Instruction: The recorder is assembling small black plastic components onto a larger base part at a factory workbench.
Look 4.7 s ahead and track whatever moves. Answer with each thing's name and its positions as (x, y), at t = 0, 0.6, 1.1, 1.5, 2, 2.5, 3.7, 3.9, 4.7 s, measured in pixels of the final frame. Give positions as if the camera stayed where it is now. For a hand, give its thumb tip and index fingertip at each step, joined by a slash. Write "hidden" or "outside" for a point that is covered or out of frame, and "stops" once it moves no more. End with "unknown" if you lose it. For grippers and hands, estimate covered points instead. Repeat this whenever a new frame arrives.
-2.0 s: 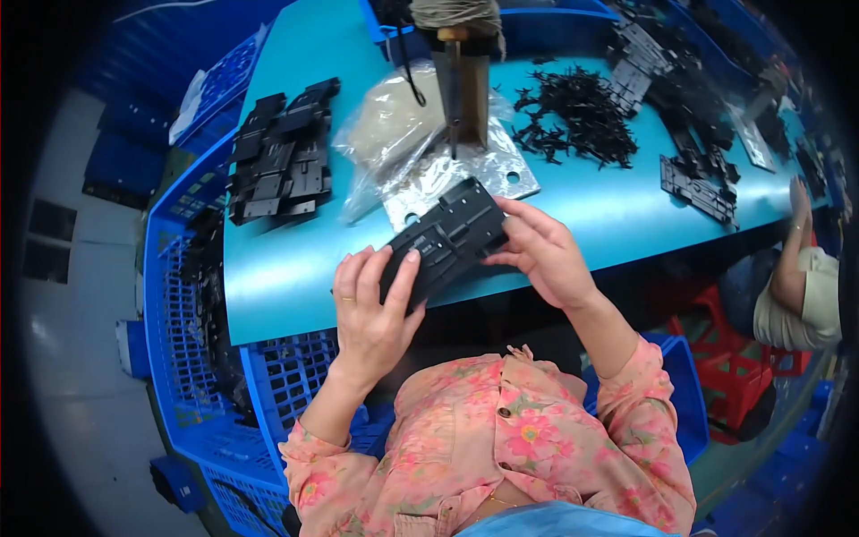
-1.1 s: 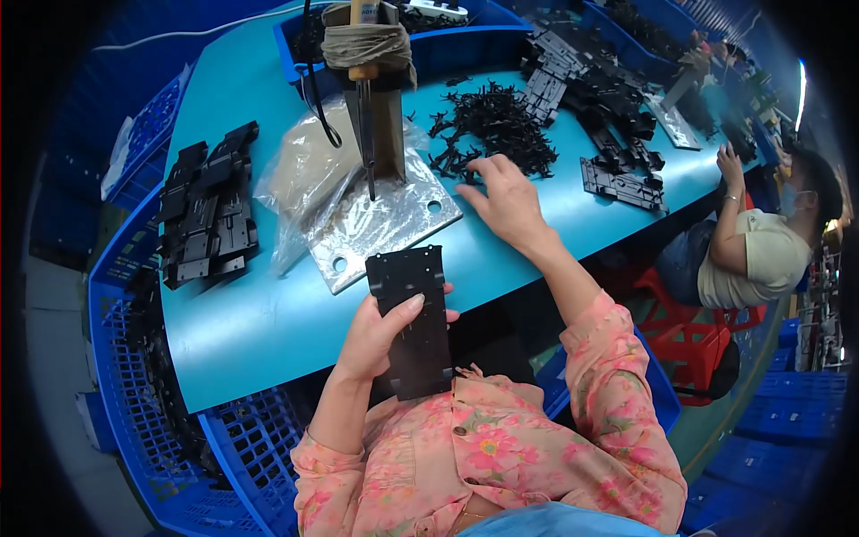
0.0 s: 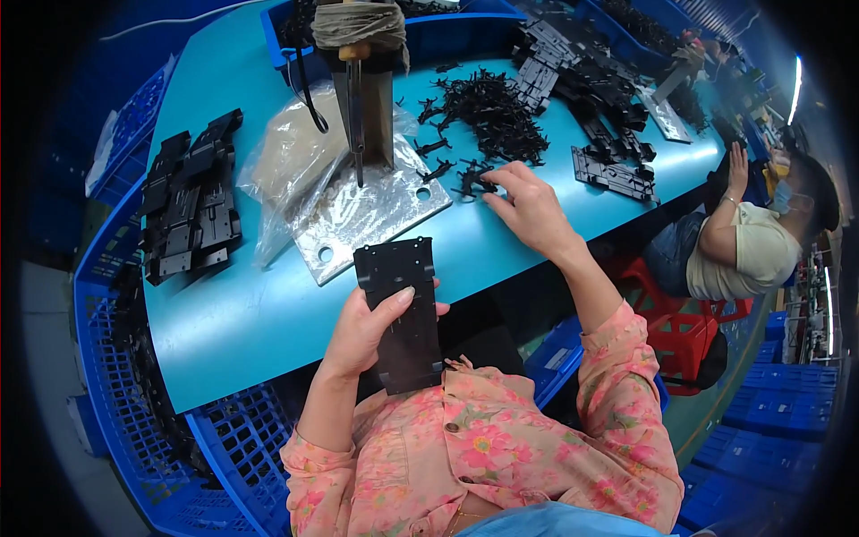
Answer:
large black plastic chassis plate: (403, 314) (402, 315) (401, 313) (403, 313) (402, 315) (403, 313) (404, 313) (413, 320) (424, 326)
small black plastic axle piece: (489, 185) (506, 188) (473, 255) (466, 241) (470, 243) (441, 276) (430, 274) (443, 246) (418, 262)
small black plastic axle piece: (468, 184) (466, 208) stops
left hand: (410, 291)/(423, 274) (409, 292)/(421, 274) (411, 291)/(423, 275) (411, 292)/(422, 272) (410, 290)/(422, 274) (414, 283)/(425, 272) (422, 287)/(425, 274) (435, 294)/(439, 278) (445, 293)/(452, 276)
right hand: (492, 194)/(491, 181) (505, 183)/(501, 174) (489, 254)/(482, 241) (485, 245)/(476, 231) (481, 250)/(478, 233) (458, 277)/(445, 265) (453, 279)/(443, 263) (460, 256)/(452, 241) (440, 268)/(427, 253)

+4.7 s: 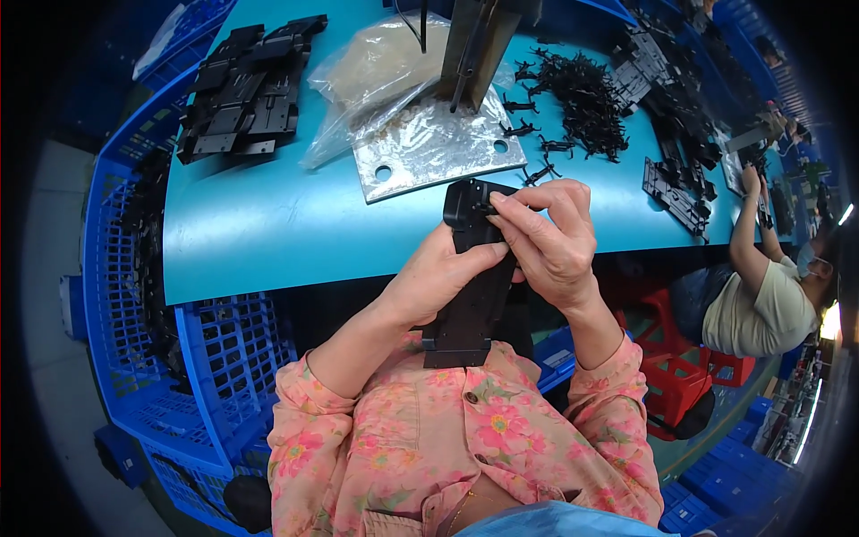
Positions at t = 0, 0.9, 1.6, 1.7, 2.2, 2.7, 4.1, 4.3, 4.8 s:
large black plastic chassis plate: (471, 274) (475, 276) (469, 259) (469, 266) (448, 283) (449, 283) (450, 270) (450, 263) (456, 240)
small black plastic axle piece: (487, 207) (498, 211) (496, 212) (493, 209) (490, 224) (487, 222) (491, 225) (494, 227) (490, 233)
left hand: (505, 247)/(514, 233) (510, 249)/(515, 230) (501, 254)/(495, 219) (501, 251)/(500, 226) (463, 208)/(486, 233) (468, 203)/(487, 228) (473, 227)/(483, 239) (474, 238)/(479, 241) (483, 256)/(472, 214)
right hand: (505, 221)/(503, 199) (517, 225)/(512, 207) (508, 230)/(509, 217) (509, 229)/(508, 216) (521, 229)/(506, 208) (506, 239)/(501, 216) (507, 236)/(508, 224) (507, 241)/(506, 228) (508, 243)/(505, 231)

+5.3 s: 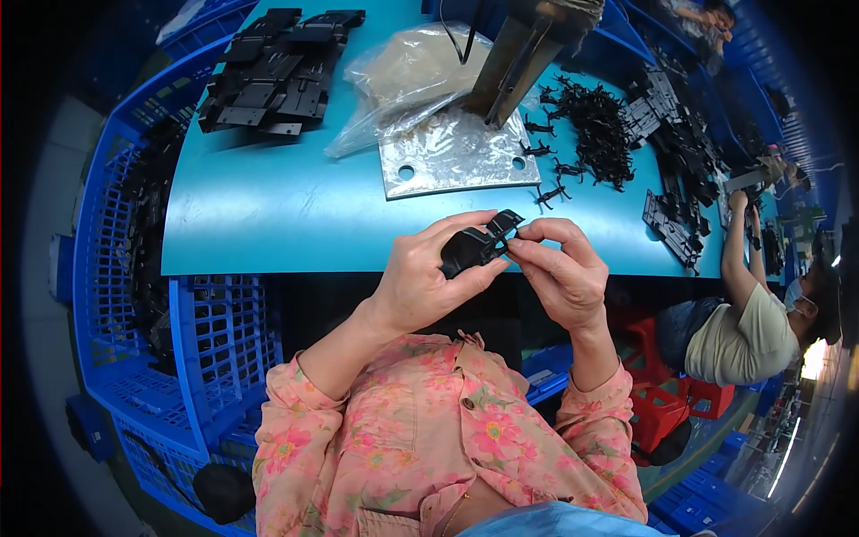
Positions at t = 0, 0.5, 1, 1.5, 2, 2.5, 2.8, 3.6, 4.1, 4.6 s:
large black plastic chassis plate: (472, 247) (472, 249) (467, 243) (460, 247) (457, 251) (450, 260) (445, 265) (431, 214) (453, 260) (466, 256)
small black plastic axle piece: (502, 244) (501, 248) (507, 240) (502, 241) (500, 240) (496, 239) (484, 247) (451, 205) hidden hidden
left hand: (492, 265)/(491, 226) (490, 266)/(489, 229) (492, 258)/(489, 231) (483, 257)/(487, 239) (476, 251)/(484, 246) (471, 253)/(480, 247) (465, 257)/(475, 244) (450, 234)/(434, 193) (443, 193)/(445, 173) (445, 175)/(451, 177)
right hand: (521, 257)/(519, 243) (517, 259)/(515, 248) (516, 254)/(520, 240) (509, 256)/(513, 243) (509, 252)/(516, 241) (506, 251)/(514, 239) (502, 259)/(505, 246) (466, 260)/(472, 212) (519, 199)/(492, 188) (521, 189)/(491, 182)

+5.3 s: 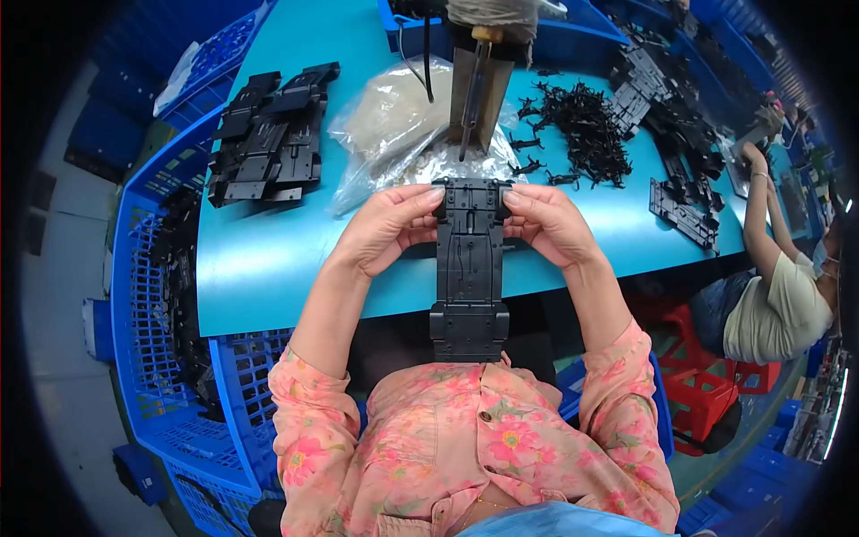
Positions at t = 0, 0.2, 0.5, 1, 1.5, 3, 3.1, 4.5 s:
large black plastic chassis plate: (470, 266) (471, 268) (471, 258) (473, 252) (470, 248) stops
left hand: (436, 194)/(445, 196) (436, 191)/(447, 194) (438, 179)/(447, 181) (439, 175)/(450, 173) stops
right hand: (511, 195)/(498, 202) (516, 196)/(498, 199) (520, 187)/(505, 192) (525, 182)/(514, 192) (525, 181)/(509, 189) (522, 195)/(500, 184) stops

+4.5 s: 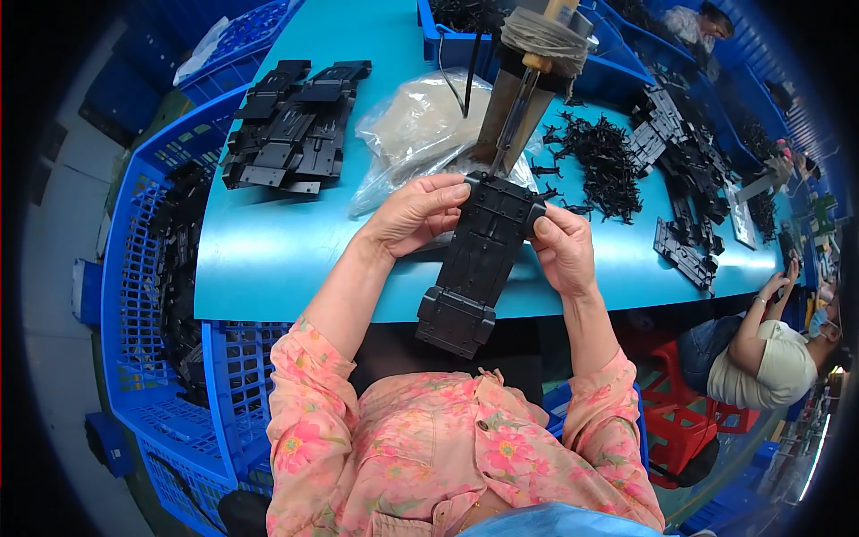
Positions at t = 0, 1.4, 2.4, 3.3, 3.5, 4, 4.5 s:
large black plastic chassis plate: (479, 262) (460, 255) (446, 253) stops
left hand: (463, 188)/(473, 185) (434, 178)/(450, 179) (422, 169)/(433, 179) (427, 167)/(446, 173) stops
right hand: (540, 221)/(519, 207) (516, 203)/(500, 203) (508, 200)/(489, 198) (503, 205)/(486, 194) stops

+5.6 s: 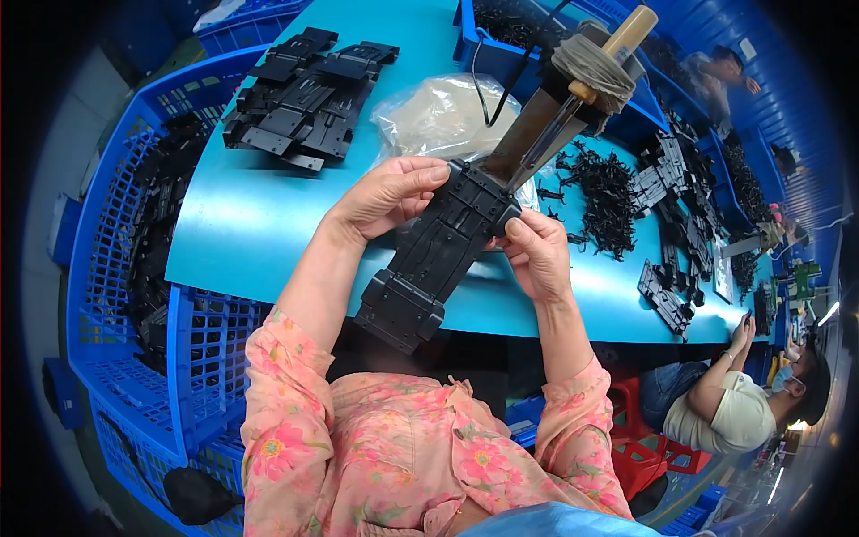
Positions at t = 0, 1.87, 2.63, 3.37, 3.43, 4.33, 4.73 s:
large black plastic chassis plate: (440, 252) (473, 277) (472, 278) (475, 273) (477, 269) (482, 255) (483, 256)
left hand: (444, 170)/(458, 175) (479, 197)/(489, 200) (481, 197)/(491, 199) (481, 181)/(488, 195) (488, 179)/(493, 193) (497, 159)/(502, 176) (502, 163)/(505, 178)
right hand: (512, 221)/(493, 211) (549, 241)/(533, 225) (548, 243)/(532, 226) (549, 221)/(530, 212) (553, 220)/(534, 210) (566, 218)/(548, 206) (569, 222)/(550, 209)

